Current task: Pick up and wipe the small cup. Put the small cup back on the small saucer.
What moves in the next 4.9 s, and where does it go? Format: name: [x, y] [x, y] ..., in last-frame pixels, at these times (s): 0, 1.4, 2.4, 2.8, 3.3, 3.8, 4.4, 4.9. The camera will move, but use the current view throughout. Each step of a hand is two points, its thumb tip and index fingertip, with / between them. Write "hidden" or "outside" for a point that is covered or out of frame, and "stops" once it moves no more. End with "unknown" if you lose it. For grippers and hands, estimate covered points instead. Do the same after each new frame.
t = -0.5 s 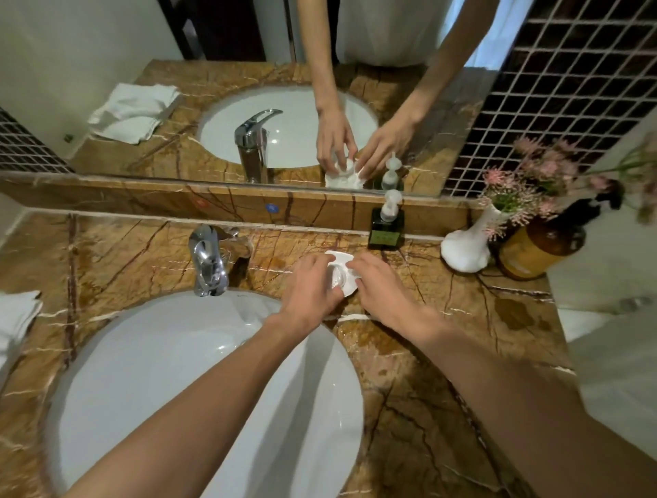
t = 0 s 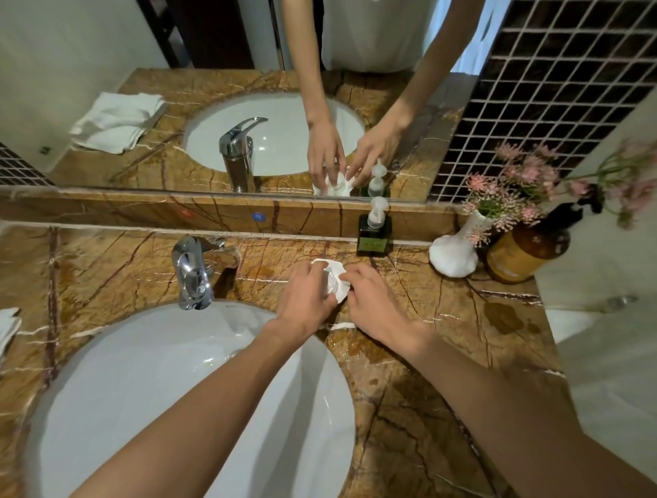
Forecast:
folded white towel: [6, 329] [6, 329] [6, 329] [6, 329] [6, 329] [6, 329] [37, 352] [50, 358]
left hand: [332, 292]/[323, 266] [325, 309]/[308, 277] [306, 314]/[297, 285] [251, 376]/[235, 342] outside outside outside outside
right hand: [353, 292]/[340, 273] [349, 288]/[348, 281] [324, 305]/[327, 281] [267, 382]/[266, 339] [81, 483]/[80, 428] outside outside outside

